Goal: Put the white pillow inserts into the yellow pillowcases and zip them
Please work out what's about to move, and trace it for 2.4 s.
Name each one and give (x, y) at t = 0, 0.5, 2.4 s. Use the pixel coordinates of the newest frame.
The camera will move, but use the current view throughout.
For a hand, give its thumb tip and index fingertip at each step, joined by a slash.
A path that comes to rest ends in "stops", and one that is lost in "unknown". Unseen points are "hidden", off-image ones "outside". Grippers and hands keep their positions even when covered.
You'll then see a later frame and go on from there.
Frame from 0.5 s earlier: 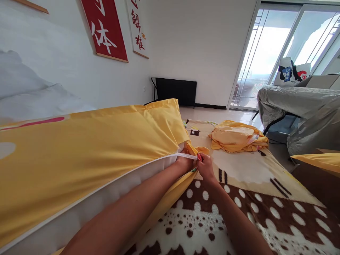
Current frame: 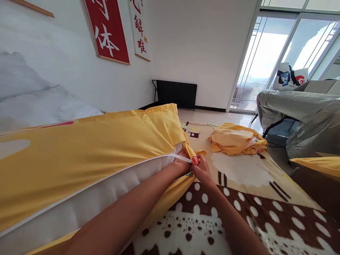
pillow in yellow rabbit pillowcase: (96, 164) (100, 161) (113, 165)
left hand: (194, 164)/(196, 157) (194, 166)/(195, 165) (179, 155)/(178, 159)
right hand: (194, 166)/(194, 161) (198, 169)/(195, 170) (197, 162)/(194, 161)

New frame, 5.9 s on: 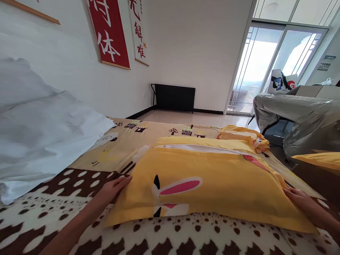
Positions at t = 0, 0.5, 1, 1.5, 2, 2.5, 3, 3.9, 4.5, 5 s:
pillow in yellow rabbit pillowcase: (205, 183) (207, 172) (198, 192) (198, 192) (202, 188) (200, 178) (198, 188) (199, 145) (199, 139) (199, 138)
right hand: (279, 186)/(281, 194) (275, 174)/(262, 171) unknown

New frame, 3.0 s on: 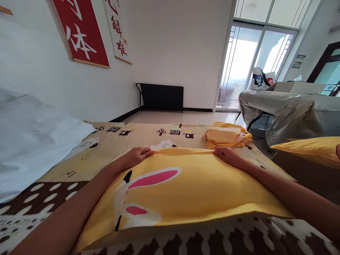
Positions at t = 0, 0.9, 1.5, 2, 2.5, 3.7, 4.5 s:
pillow in yellow rabbit pillowcase: (183, 188) (184, 145) (184, 139) stops
left hand: (155, 152)/(149, 159) (157, 160)/(155, 164) (155, 146)/(153, 153) (159, 148)/(151, 155) stops
right hand: (214, 152)/(219, 158) (215, 154)/(217, 161) (215, 153)/(215, 157) (218, 154)/(218, 155) (231, 150)/(234, 154) (226, 152)/(227, 157) (227, 153)/(228, 158)

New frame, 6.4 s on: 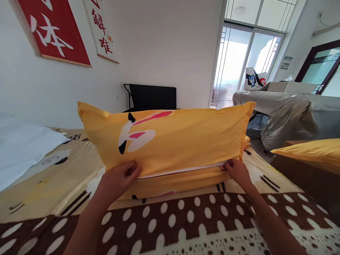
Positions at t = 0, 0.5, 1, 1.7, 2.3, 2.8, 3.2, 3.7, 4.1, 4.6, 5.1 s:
left hand: (141, 167)/(130, 176) (141, 166)/(131, 176) (141, 166)/(130, 176) (141, 166)/(130, 176) (140, 166)/(132, 175) (140, 166)/(131, 175) (140, 166)/(132, 175) (140, 166)/(131, 175) (140, 166)/(132, 175) (139, 167)/(133, 176) (141, 174)/(122, 185)
right hand: (227, 164)/(228, 169) (227, 164)/(227, 169) (226, 164)/(227, 169) (226, 163)/(227, 168) (226, 164)/(227, 168) (226, 164)/(227, 168) (226, 164)/(227, 168) (226, 164)/(227, 168) (226, 164)/(227, 168) (226, 164)/(226, 168) (211, 173)/(212, 154)

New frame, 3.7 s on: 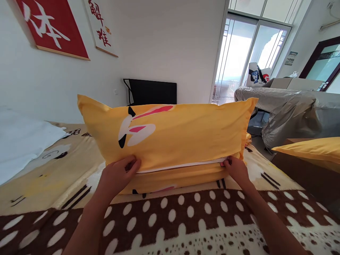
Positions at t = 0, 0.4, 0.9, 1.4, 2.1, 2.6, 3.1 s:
pillow in yellow rabbit pillowcase: (173, 146) (173, 146) (173, 146) (169, 149) (168, 153) (157, 163) (175, 187)
left hand: (139, 161)/(131, 171) (139, 162)/(132, 170) (139, 162)/(132, 172) (141, 170)/(121, 180) (141, 183)/(122, 185) (128, 175)/(128, 182) (99, 181)/(101, 179)
right hand: (226, 161)/(227, 164) (226, 161)/(227, 165) (226, 160)/(227, 164) (212, 170)/(213, 151) (208, 171)/(202, 172) (225, 167)/(220, 165) (235, 179)/(229, 181)

